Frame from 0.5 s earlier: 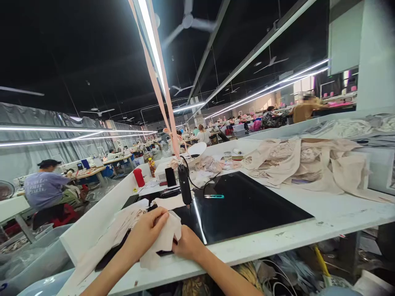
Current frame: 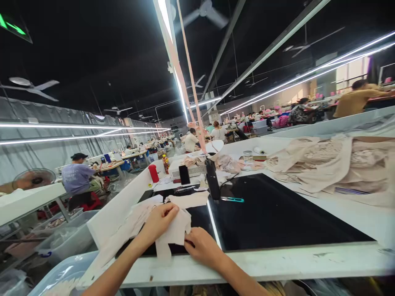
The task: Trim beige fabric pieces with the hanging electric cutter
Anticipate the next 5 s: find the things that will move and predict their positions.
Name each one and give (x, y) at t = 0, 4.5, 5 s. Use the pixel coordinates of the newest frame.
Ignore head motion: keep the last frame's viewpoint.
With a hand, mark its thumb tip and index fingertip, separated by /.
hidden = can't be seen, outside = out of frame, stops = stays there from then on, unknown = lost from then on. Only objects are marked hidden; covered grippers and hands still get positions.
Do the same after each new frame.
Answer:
beige fabric piece with seam: (173, 231) hidden (186, 245)
left hand: (178, 208)/(177, 218) (157, 233)/(158, 234) (167, 253)/(181, 247)

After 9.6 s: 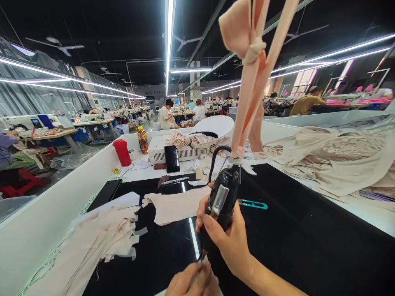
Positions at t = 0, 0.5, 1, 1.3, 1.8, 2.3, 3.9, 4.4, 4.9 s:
black electric cutter: (220, 210) (220, 209) (230, 204) (267, 219) (267, 227) (275, 232) (275, 225) (279, 234) (279, 235)
beige fabric piece with seam: hidden hidden hidden (188, 287) (172, 286) (170, 284) hidden hidden (174, 279)
right hand: (200, 209)/(211, 205) (199, 209)/(211, 203) (209, 204)/(219, 200) (242, 215)/(246, 207) (240, 227)/(250, 215) (247, 237)/(260, 231) (250, 232)/(264, 228) (250, 244)/(264, 227) (249, 240)/(263, 231)

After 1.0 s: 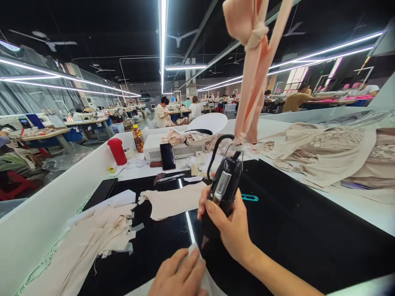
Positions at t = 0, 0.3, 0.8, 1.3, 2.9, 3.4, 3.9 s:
black electric cutter: (221, 197) (253, 209) (254, 216) (260, 220) (260, 214) (264, 221) (264, 222)
beige fabric piece with seam: hidden (183, 277) (168, 277) (166, 276) hidden hidden (170, 270)
right hand: (201, 198)/(211, 194) (230, 207)/(235, 199) (229, 217)/(239, 207) (235, 226)/(247, 220) (238, 221)/(251, 217) (237, 232)/(251, 216) (236, 229)/(250, 221)

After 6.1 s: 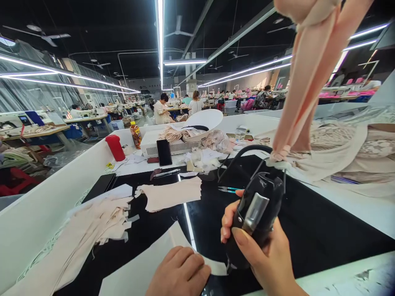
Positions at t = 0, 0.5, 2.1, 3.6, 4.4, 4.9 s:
black electric cutter: (254, 219) (235, 207) (238, 216) (237, 186) (212, 186) (202, 188)
beige fabric piece with seam: (156, 265) (156, 264) (155, 265) (191, 246) (184, 247) (184, 249)
left hand: (212, 280)/(208, 271) (207, 267)/(210, 267) (205, 268)/(209, 267) (183, 248)/(191, 237) (193, 267)/(192, 228) (189, 266)/(195, 220)
right hand: (230, 224)/(234, 215) (215, 209)/(224, 189) (218, 217)/(224, 195) (218, 187)/(225, 182) (196, 191)/(204, 184) (185, 197)/(195, 188)

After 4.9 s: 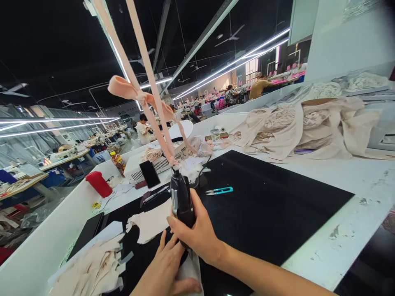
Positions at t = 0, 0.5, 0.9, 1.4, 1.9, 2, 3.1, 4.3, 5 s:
black electric cutter: (182, 204) (177, 211) (190, 199) (185, 203) (187, 198) (187, 199) (197, 210) (196, 216) (197, 212)
beige fabric piece with seam: (190, 275) (188, 277) (188, 273) (187, 274) (186, 273) (185, 273) outside outside outside
left hand: (199, 292)/(194, 236) (195, 288)/(196, 243) (200, 295)/(183, 272) (197, 292)/(181, 272) outside/(182, 272) outside/(182, 273) outside/(189, 274) outside/(201, 266) (178, 280)/(184, 285)
right hand: (168, 219)/(176, 207) (166, 224)/(174, 211) (177, 212)/(185, 202) (171, 217)/(180, 203) (174, 209)/(181, 198) (174, 210)/(181, 199) (180, 219)/(187, 199) (178, 228)/(182, 217) (180, 222)/(187, 210)

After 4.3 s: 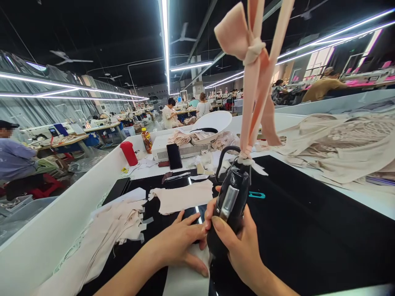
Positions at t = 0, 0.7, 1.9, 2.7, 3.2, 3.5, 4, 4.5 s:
black electric cutter: (230, 207) (233, 204) (238, 206) (249, 207) (245, 201) (246, 203) (255, 208) (259, 206)
beige fabric piece with seam: (187, 278) (199, 270) (196, 267) (192, 263) (192, 263) (192, 263) (200, 262) (186, 260)
left hand: (214, 283)/(212, 252) (193, 255)/(197, 260) (183, 254)/(190, 252) (166, 230)/(169, 237) unknown
right hand: (209, 212)/(212, 203) (213, 207)/(220, 199) (218, 208)/(220, 200) (225, 210)/(229, 202) (222, 205)/(230, 203) (224, 205)/(230, 204) (233, 209)/(239, 196) (239, 204)/(243, 191)

